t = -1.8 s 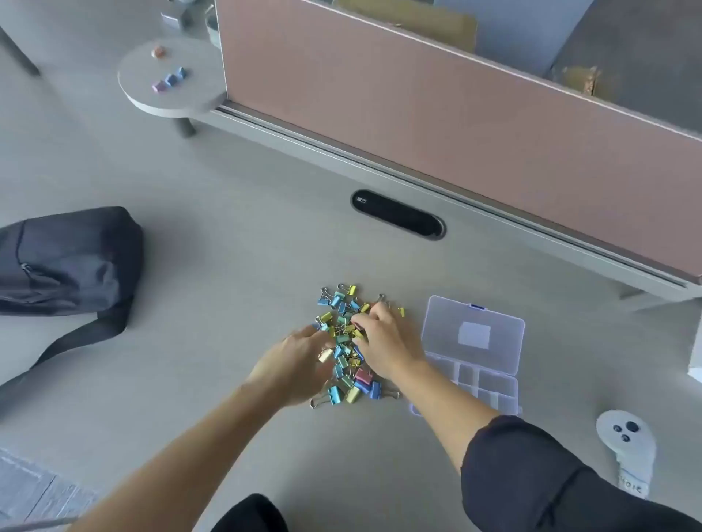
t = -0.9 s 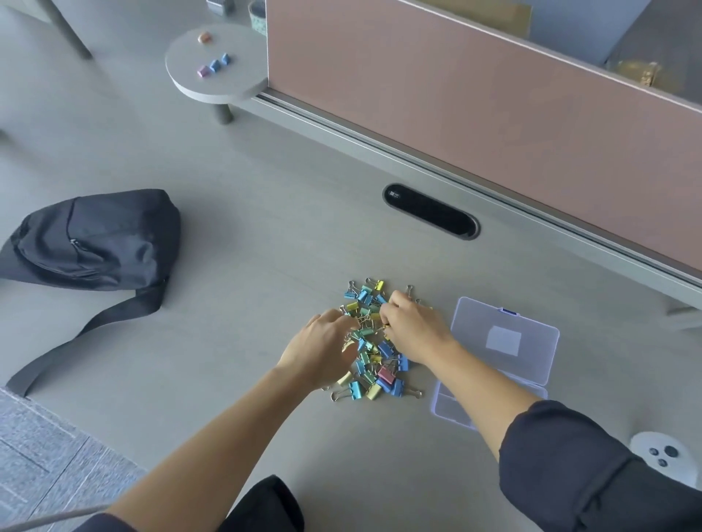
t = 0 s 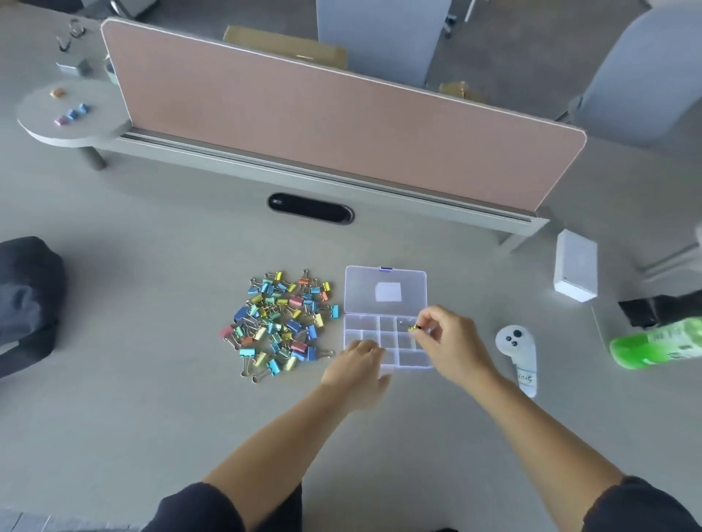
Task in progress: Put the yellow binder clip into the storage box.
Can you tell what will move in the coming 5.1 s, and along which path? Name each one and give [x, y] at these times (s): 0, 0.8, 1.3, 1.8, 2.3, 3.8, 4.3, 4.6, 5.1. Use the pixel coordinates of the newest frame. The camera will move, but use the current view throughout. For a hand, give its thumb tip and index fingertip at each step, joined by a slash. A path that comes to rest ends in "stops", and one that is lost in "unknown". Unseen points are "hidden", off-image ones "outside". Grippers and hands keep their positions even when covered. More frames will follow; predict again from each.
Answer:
yellow binder clip: [414, 328] [390, 362] [396, 361] [393, 360] [395, 358] [392, 361] [392, 363] [393, 365] [390, 370]
left hand: [387, 371]/[381, 348] [387, 410]/[386, 379] [372, 386]/[372, 362] [389, 359]/[385, 362] [397, 357]/[381, 351] [385, 344]/[380, 341] [383, 342]/[381, 338] [396, 348]/[379, 346] [379, 343]/[376, 344]
right hand: [414, 330]/[422, 333] [393, 362]/[395, 367] [401, 359]/[401, 363] [398, 356]/[402, 365] [400, 355]/[402, 360] [400, 359]/[395, 363] [402, 358]/[397, 366] [397, 359]/[393, 364] [397, 371]/[388, 371]

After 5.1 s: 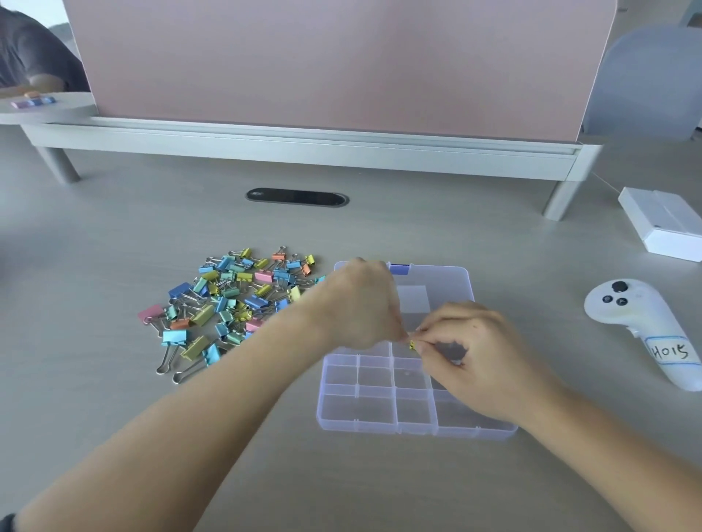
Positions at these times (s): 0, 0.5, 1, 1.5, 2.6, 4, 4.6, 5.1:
left hand: [389, 311]/[385, 314] [273, 273]/[288, 265] [277, 273]/[293, 268] [295, 269]/[293, 272] [401, 320]/[412, 325] [411, 335]/[410, 319] [313, 262]/[311, 261] [233, 265]/[247, 274]

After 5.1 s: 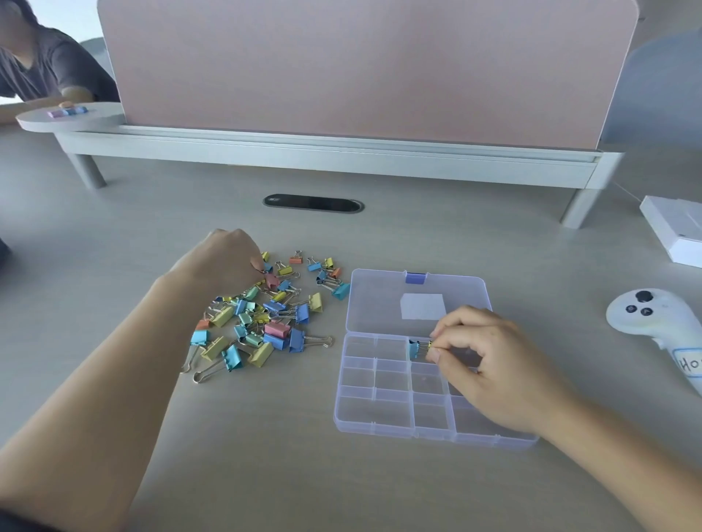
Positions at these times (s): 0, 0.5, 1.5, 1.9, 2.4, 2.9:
mint green binder clip: hidden [283, 261] [421, 329] [428, 341] stops
left hand: [251, 268]/[264, 277] [277, 261]/[292, 249] [407, 318]/[437, 309] [417, 329]/[435, 322] [423, 327]/[443, 321] [424, 334]/[435, 321]
right hand: [433, 351]/[431, 366] [431, 354]/[431, 369] [433, 352]/[433, 365] [432, 352]/[430, 364] [434, 350]/[431, 359] [438, 343]/[441, 346]

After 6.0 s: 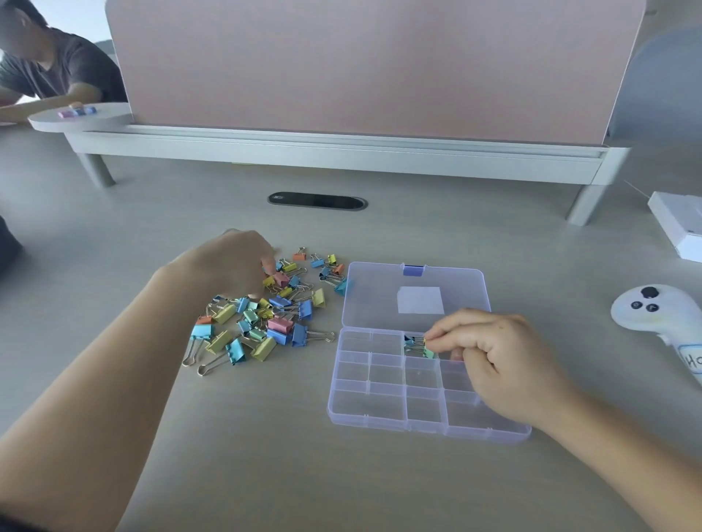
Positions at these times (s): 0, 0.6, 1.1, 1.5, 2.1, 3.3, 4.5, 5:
mint green binder clip: hidden hidden [373, 299] [418, 341] [421, 347] [427, 336] [413, 348] [413, 348]
left hand: [262, 295]/[278, 280] [309, 276]/[331, 239] [359, 297]/[393, 297] [409, 336]/[420, 339] [419, 328]/[436, 336] [412, 316]/[427, 311] [267, 280]/[279, 273] [294, 246]/[300, 227]
right hand: [474, 345]/[426, 351] [475, 345]/[426, 352] [467, 342]/[426, 353] [458, 342]/[430, 355] [460, 340]/[432, 351] [449, 346]/[423, 352] [435, 347]/[420, 360] [437, 346]/[419, 358]

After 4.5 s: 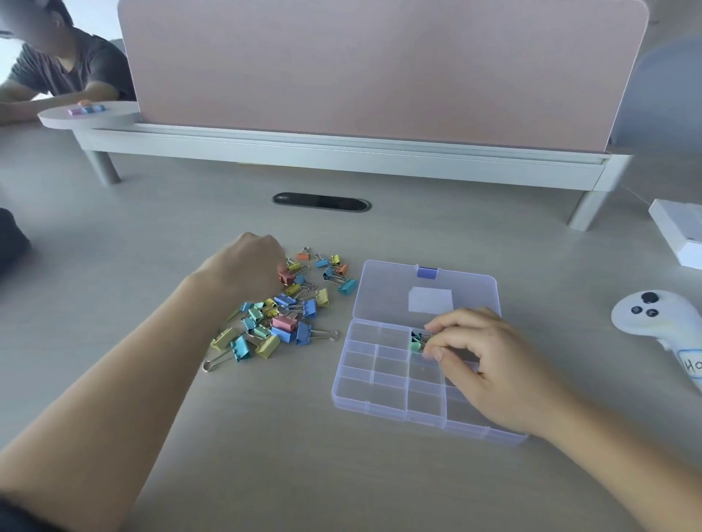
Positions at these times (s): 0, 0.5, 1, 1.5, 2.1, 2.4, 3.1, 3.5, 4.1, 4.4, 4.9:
yellow binder clip: hidden hidden [420, 312] [422, 320] [431, 325] [431, 324] [427, 331] [440, 336] [439, 349] stops
left hand: [272, 279]/[284, 272] [300, 245]/[306, 227] [420, 297]/[420, 301] [422, 311]/[430, 296] [421, 315]/[422, 316] [431, 314]/[419, 320] [428, 299]/[425, 320] [424, 315]/[426, 326] [422, 334]/[423, 338] [418, 340]/[424, 342] [425, 339]/[429, 339]
right hand: [438, 347]/[422, 360] [440, 346]/[422, 358] [438, 346]/[422, 355] [435, 346]/[420, 355] [443, 328]/[430, 330] [442, 331]/[436, 328] [429, 330]/[440, 325] [447, 328]/[438, 331] [445, 335]/[427, 343] [442, 343]/[429, 348] [442, 347]/[436, 345]

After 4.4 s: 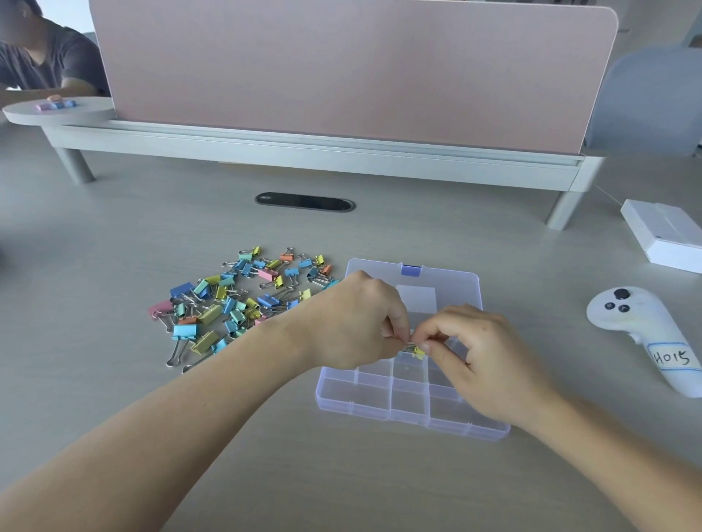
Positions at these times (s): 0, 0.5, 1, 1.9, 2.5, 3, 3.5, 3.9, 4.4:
left hand: [402, 339]/[407, 341] [408, 338]/[412, 339] [401, 336]/[409, 343] [371, 338]/[402, 349] [307, 281]/[316, 271] [286, 283]/[305, 275] [284, 280]/[304, 284] [315, 276]/[331, 275] [357, 298]/[376, 297]
right hand: [424, 342]/[412, 347] [424, 346]/[419, 344] [424, 347]/[415, 358] [420, 354]/[406, 358] [422, 353]/[408, 358] [421, 353]/[408, 356] [429, 348]/[402, 342] [407, 370]/[385, 340] [425, 350]/[398, 342]

